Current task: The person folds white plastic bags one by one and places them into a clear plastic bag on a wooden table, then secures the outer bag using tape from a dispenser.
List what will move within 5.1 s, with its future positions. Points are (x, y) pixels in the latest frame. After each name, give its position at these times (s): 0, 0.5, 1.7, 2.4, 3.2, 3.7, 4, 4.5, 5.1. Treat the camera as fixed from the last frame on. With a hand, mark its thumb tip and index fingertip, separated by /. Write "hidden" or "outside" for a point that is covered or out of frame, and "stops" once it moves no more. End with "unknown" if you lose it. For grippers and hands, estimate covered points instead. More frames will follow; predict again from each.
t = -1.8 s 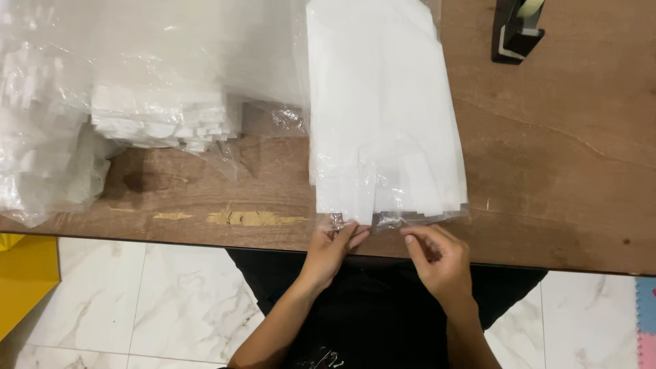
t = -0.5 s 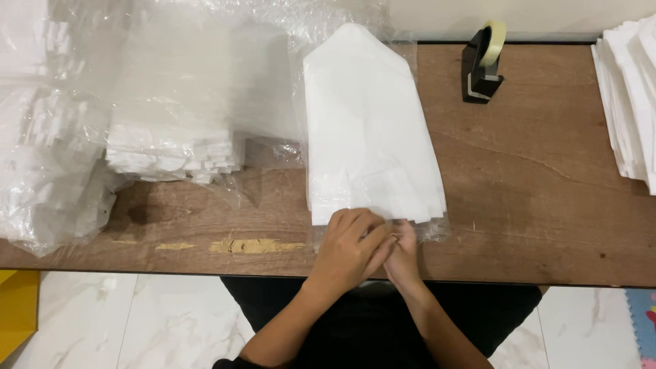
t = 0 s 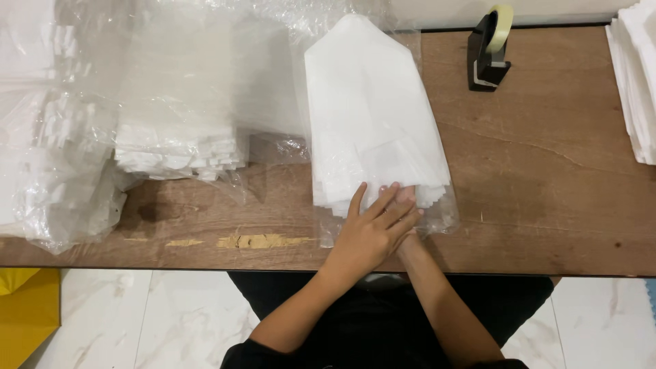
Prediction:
clear plastic bag filled with white bags: (375, 125) (372, 126) (371, 130) (380, 132) (381, 131) (379, 135) (381, 132) (386, 137) (385, 146)
left hand: (413, 231)/(421, 213) (420, 230)/(423, 213) (352, 209)/(324, 208) (353, 212)/(338, 201) (357, 212)/(332, 206) (350, 216)/(331, 217) (337, 195)/(311, 182) (319, 229)/(317, 204) (303, 233)/(319, 235)
right hand: (380, 212)/(378, 202) (378, 192)/(377, 184) (419, 191)/(435, 206) (436, 196)/(446, 218) (435, 210)/(445, 197) (430, 219)/(439, 220) (415, 221)/(419, 223) (424, 247)/(458, 231) (460, 266)/(440, 256)

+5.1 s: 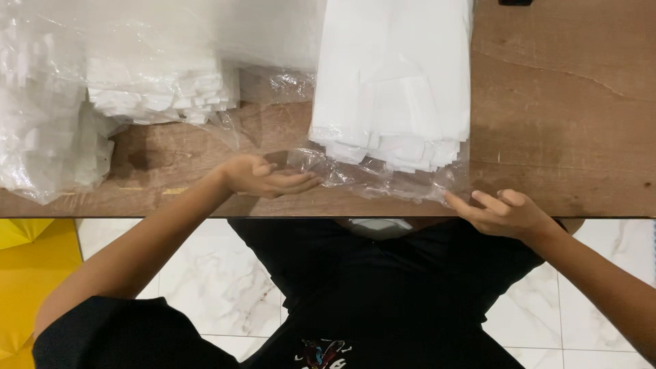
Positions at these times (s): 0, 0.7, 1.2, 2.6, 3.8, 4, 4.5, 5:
clear plastic bag filled with white bags: (394, 72) (394, 66) (396, 56) (396, 51) (391, 49) (392, 49) stops
black tape dispenser with tape roll: (517, 2) (517, 2) (517, 2) (517, 2) outside outside outside outside
left hand: (302, 175)/(319, 176) (307, 178)/(307, 172) (309, 154)/(305, 149) (392, 135)/(388, 132) (392, 127)/(383, 131) stops
right hand: (471, 207)/(449, 198) (439, 200)/(451, 194) (463, 163)/(464, 162) (466, 135)/(470, 138) outside outside (507, 22)/(529, 13) (534, 7)/(534, 19)

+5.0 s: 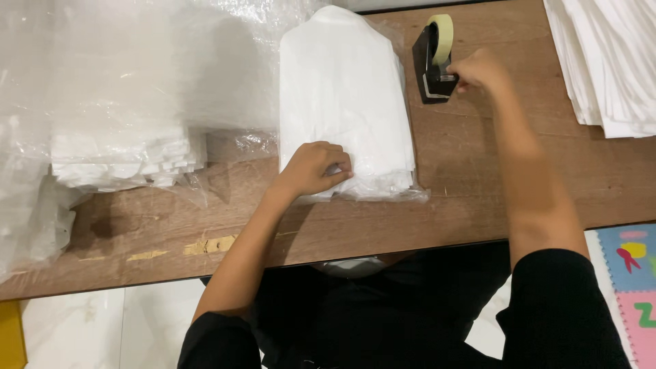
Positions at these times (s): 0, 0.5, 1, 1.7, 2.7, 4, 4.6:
clear plastic bag filled with white bags: (344, 107) (346, 106) (345, 106) (345, 107) (345, 107) (347, 109) (339, 121)
left hand: (350, 173)/(343, 177) (350, 173)/(343, 175) (349, 173)/(344, 177) (348, 173)/(342, 176) (349, 173)/(342, 175) (353, 191)/(358, 170) (432, 56)/(432, 40)
right hand: (450, 71)/(452, 79) (429, 87)/(461, 75) (434, 67)/(448, 78) (460, 59)/(452, 51) (451, 44)/(451, 52) (449, 50)/(449, 31) (451, 46)/(447, 38)

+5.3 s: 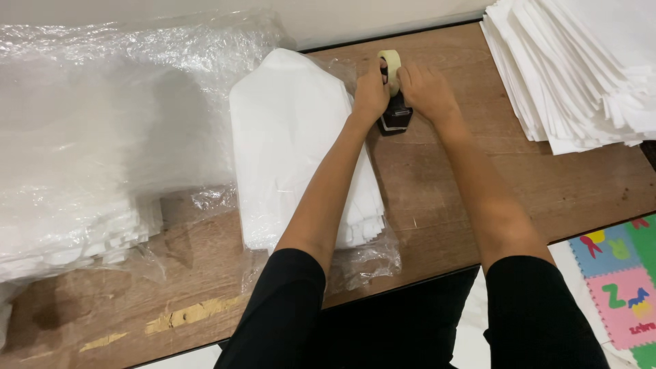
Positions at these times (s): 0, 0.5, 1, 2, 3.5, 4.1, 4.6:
left hand: (385, 84)/(386, 67) (386, 86)/(385, 67) (384, 87)/(385, 54) stops
right hand: (410, 71)/(407, 84) (401, 65)/(406, 76) (403, 72)/(395, 70) (399, 76)/(398, 71) (392, 82)/(393, 69) stops

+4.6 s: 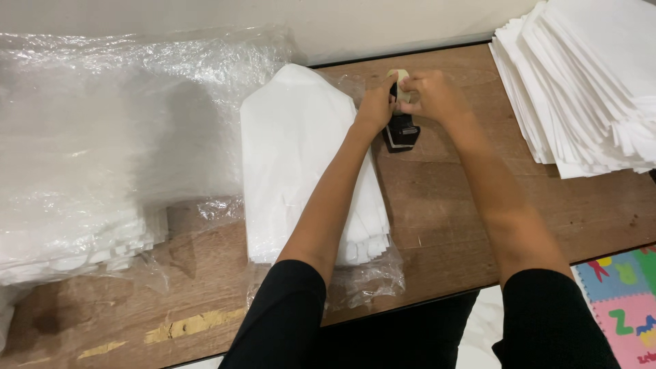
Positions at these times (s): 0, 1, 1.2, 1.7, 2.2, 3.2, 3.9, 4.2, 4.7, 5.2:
black tape dispenser with tape roll: (401, 113) (401, 111) (401, 113) (401, 115) (402, 114) (400, 117) (395, 124) (399, 130) stops
left hand: (392, 104)/(398, 74) (401, 105)/(397, 75) (401, 105)/(398, 75) (402, 107)/(398, 76) (403, 107)/(398, 77) (405, 106)/(411, 83) (398, 108)/(397, 89) (403, 119)/(403, 97) (403, 118)/(414, 95) (403, 121)/(407, 100)
right hand: (402, 103)/(402, 89) (401, 97)/(403, 89) (401, 103)/(407, 95) (402, 99)/(411, 97) (406, 105)/(411, 93) (404, 107)/(408, 97) (396, 123)/(406, 108) (400, 129)/(403, 106) (402, 125)/(409, 116) (403, 126)/(414, 118)

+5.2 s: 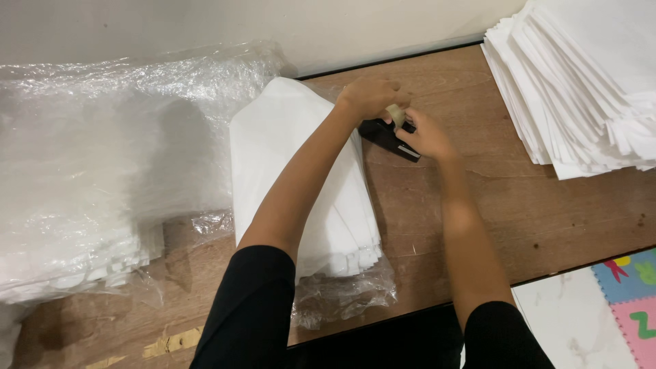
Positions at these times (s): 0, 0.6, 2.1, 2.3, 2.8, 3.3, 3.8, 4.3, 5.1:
black tape dispenser with tape roll: (390, 132) (390, 131) (394, 143) stops
left hand: (391, 125)/(393, 104) (388, 126)/(391, 105) (400, 119)/(404, 100) (398, 131)/(405, 102) (397, 132)/(400, 102) (398, 134)/(399, 105) (407, 116)/(407, 113) (396, 109)/(391, 110) (396, 121)/(390, 107)
right hand: (389, 130)/(400, 122) (391, 129)/(397, 117) (396, 130)/(409, 122) (417, 122)/(421, 106) (411, 114)/(415, 110) (413, 111)/(414, 109) (412, 114)/(411, 112) (399, 131)/(415, 112) (401, 114)/(400, 114)

